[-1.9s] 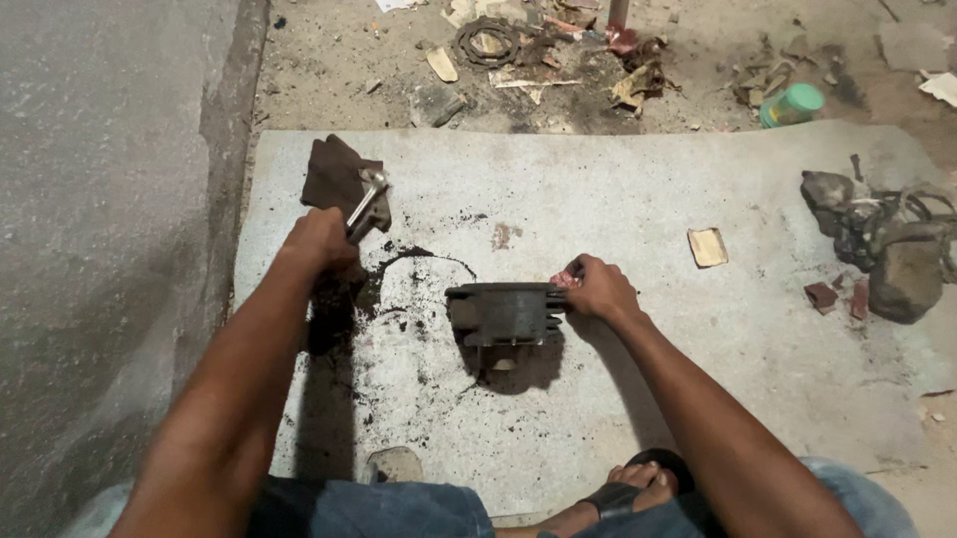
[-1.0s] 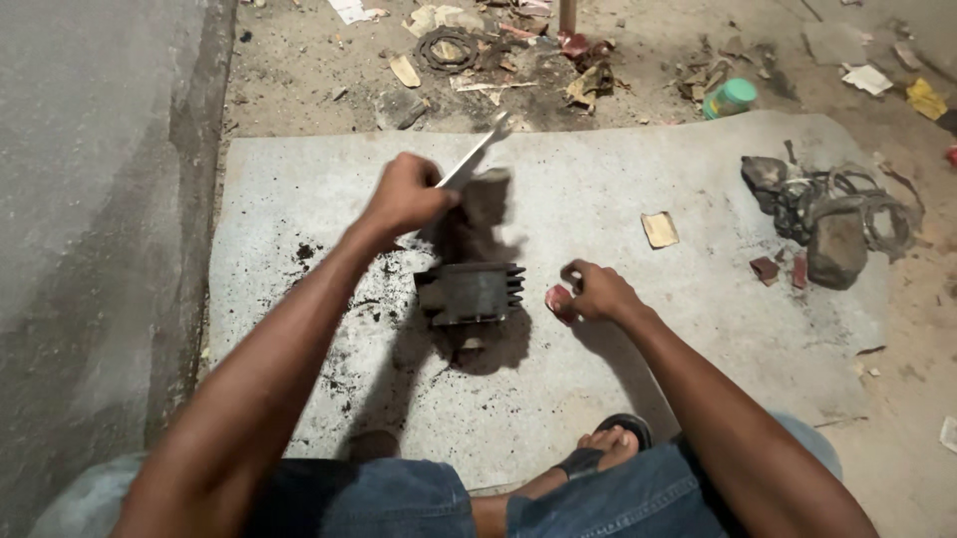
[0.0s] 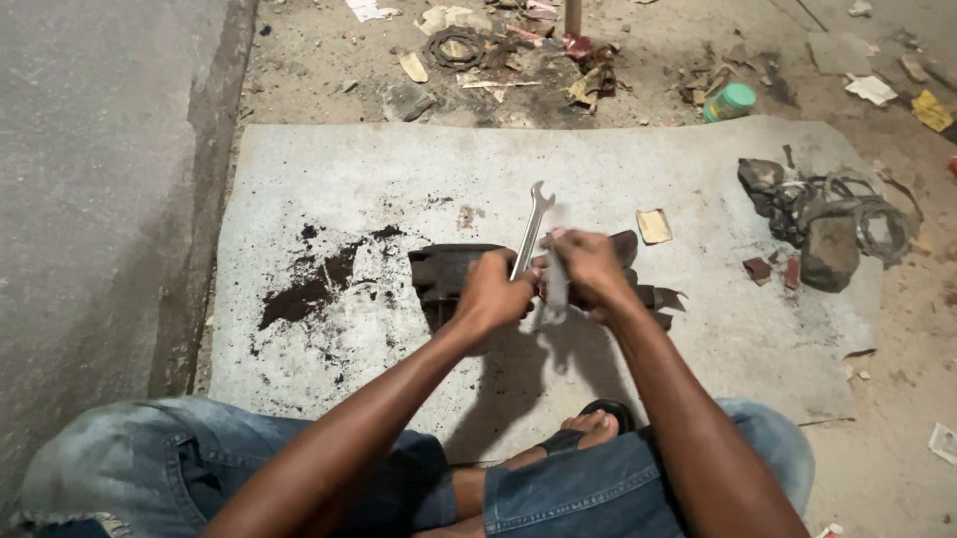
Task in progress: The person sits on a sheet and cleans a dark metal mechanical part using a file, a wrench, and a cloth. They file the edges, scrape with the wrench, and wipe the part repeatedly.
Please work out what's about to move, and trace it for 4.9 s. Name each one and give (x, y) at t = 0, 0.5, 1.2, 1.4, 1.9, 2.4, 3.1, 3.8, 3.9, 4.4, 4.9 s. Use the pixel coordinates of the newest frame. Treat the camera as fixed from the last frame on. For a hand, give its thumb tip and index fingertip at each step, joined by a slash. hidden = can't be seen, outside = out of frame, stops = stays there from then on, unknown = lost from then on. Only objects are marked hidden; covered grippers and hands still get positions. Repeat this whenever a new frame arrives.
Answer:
dark finned metal engine cylinder: (452, 275) (452, 275) (473, 269) (477, 272) (475, 276) (479, 276) (472, 276) (476, 275) (478, 273) (489, 263) (486, 270)
silver open-ended wrench: (528, 244) (566, 312) (567, 303) stops
flat metal file blade with a hole: (556, 275) (631, 204) (549, 217) (544, 217) (528, 231) (580, 185) (513, 232) (527, 202) (580, 163) (585, 215) (544, 212)
left hand: (534, 271)/(522, 266) (568, 310)/(563, 301) (471, 314)/(467, 246) (473, 321)/(471, 245) (470, 313)/(472, 255) (472, 317)/(475, 252) (467, 318)/(474, 255) (472, 316)/(476, 253) (469, 315)/(476, 252) (513, 312)/(455, 245) (479, 345)/(482, 224)
right hand: (555, 233)/(540, 243) (668, 199)/(608, 217) (518, 236)/(523, 249) (511, 244)/(519, 250) (505, 265)/(515, 270) (544, 219)/(544, 226) (492, 266)/(498, 261) (514, 251)/(524, 253) (541, 209)/(545, 223) (540, 241)/(548, 242) (513, 237)/(516, 244)

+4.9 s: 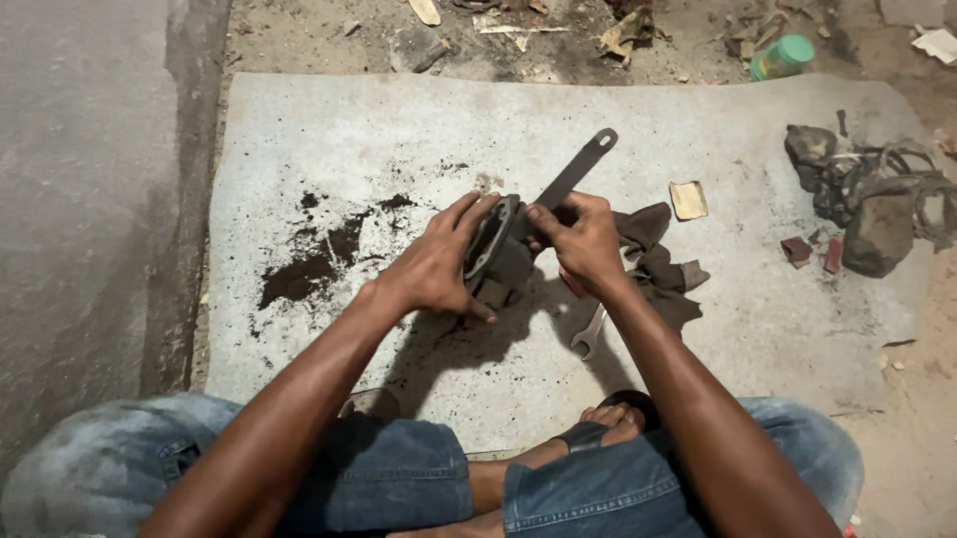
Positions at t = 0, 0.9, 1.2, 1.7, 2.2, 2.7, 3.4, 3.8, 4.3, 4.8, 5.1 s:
flat metal file blade with a hole: (564, 182) (572, 170) (568, 160) (603, 151) (570, 177) (555, 185) (558, 186) (511, 220) (603, 141) (533, 192) (555, 180)
left hand: (487, 330)/(492, 194) (461, 299)/(497, 192) (459, 294)/(502, 195) (458, 301)/(506, 203) (484, 310)/(511, 202) (473, 298)/(513, 202) (465, 299)/(504, 198) stops
right hand: (527, 210)/(529, 218) (525, 196)/(529, 209) (543, 195)/(536, 200) (555, 166)/(551, 176) (525, 213)/(526, 219) (516, 215)/(515, 218) (516, 216)/(516, 217) (485, 252)/(485, 243) (548, 159)/(546, 168) (496, 216)/(499, 211) (513, 198)/(516, 201)

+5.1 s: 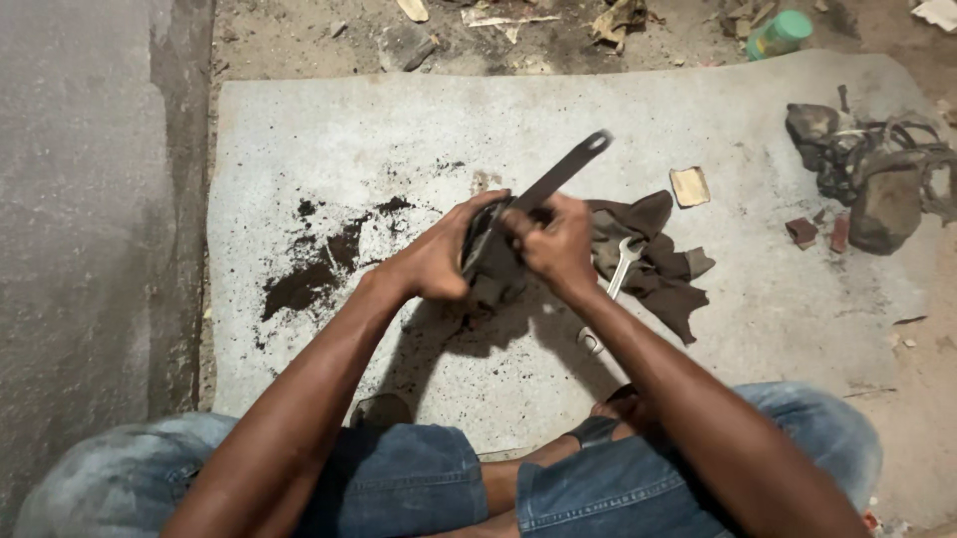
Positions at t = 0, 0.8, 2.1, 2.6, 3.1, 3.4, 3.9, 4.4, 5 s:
flat metal file blade with a hole: (553, 179) (604, 136) (589, 188) (587, 200) (596, 174) (580, 172) (583, 162) (617, 146) (612, 152)
left hand: (465, 300)/(500, 196) (466, 307)/(501, 206) (440, 280)/(500, 198) (443, 292)/(471, 228) (479, 290)/(465, 231) (480, 287)/(467, 230) (478, 290)/(466, 232) stops
right hand: (511, 199)/(515, 202) (552, 164)/(552, 171) (539, 208)/(541, 210) (573, 197)/(554, 172) (558, 174)/(545, 204) (541, 172)/(538, 200) (541, 174)/(539, 189) (572, 152)/(558, 179) (565, 159)/(559, 201)

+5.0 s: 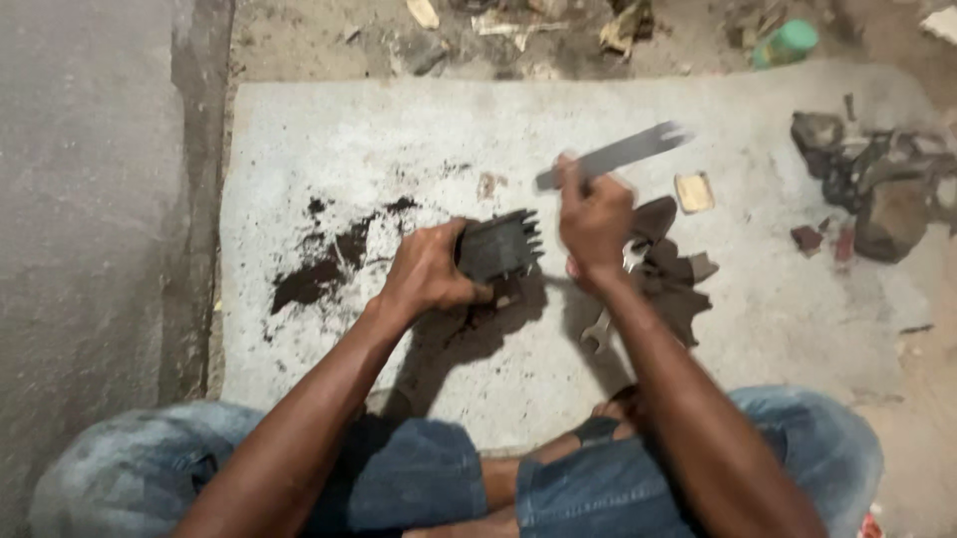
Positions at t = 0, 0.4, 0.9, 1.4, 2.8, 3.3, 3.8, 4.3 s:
flat metal file blade with a hole: (613, 157) (658, 153) (588, 166) (562, 178) (557, 189) (631, 167) (613, 153) (566, 165)
right hand: (567, 163)/(560, 204) (608, 145)/(580, 189) (542, 177)/(548, 230) (523, 195)/(531, 239) (520, 201)/(519, 243) (575, 159)/(556, 205) (559, 156)/(547, 206) (519, 190)/(527, 239)

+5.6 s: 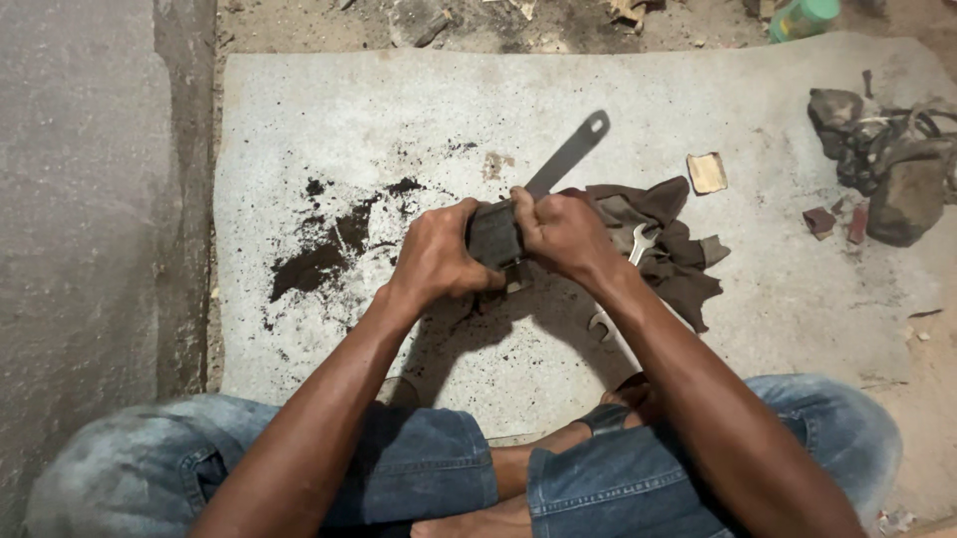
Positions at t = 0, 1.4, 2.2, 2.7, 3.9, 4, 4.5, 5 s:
dark finned metal engine cylinder: (495, 235) (512, 234) (513, 231) (506, 232) (514, 228) (510, 229) (515, 227) (507, 235)
flat metal file blade with a hole: (558, 164) (628, 144) (622, 136) (571, 148) (572, 146) (577, 152) (574, 141) (570, 153)
left hand: (491, 274)/(481, 221) (496, 280)/(489, 218) (505, 271)/(489, 215) (507, 269)/(493, 218) (513, 274)/(493, 217) stops
right hand: (518, 201)/(535, 245) (561, 153)/(560, 209) (557, 153)/(543, 199) (523, 176)/(543, 228) (535, 161)/(561, 213) (535, 179)/(560, 230) (538, 162)/(575, 202) (521, 189)/(544, 221)

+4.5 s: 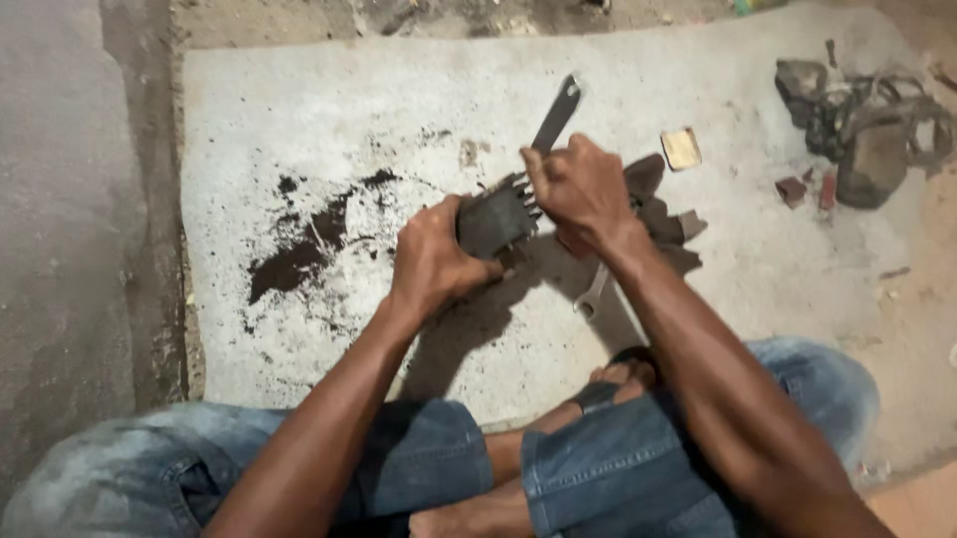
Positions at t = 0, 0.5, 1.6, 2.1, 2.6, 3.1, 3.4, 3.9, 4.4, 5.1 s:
flat metal file blade with a hole: (550, 127) (547, 139) (635, 107) (576, 135) (580, 111) (595, 108) (616, 90) (599, 126) (528, 149) (554, 130)
left hand: (501, 263)/(475, 205) (499, 269)/(471, 211) (492, 270)/(470, 214) (496, 263)/(471, 203) (496, 266)/(473, 207) (497, 267)/(472, 211) (497, 264)/(471, 207) (499, 266)/(473, 209) (495, 263)/(470, 210) (500, 265)/(440, 165)
right hand: (515, 151)/(555, 190) (499, 180)/(524, 211) (578, 151)/(587, 183) (538, 141)/(536, 156) (538, 119)/(539, 154) (552, 114)/(547, 145) (566, 103)/(553, 146) (543, 128)/(537, 160) (486, 178)/(512, 209) (518, 143)/(511, 178)

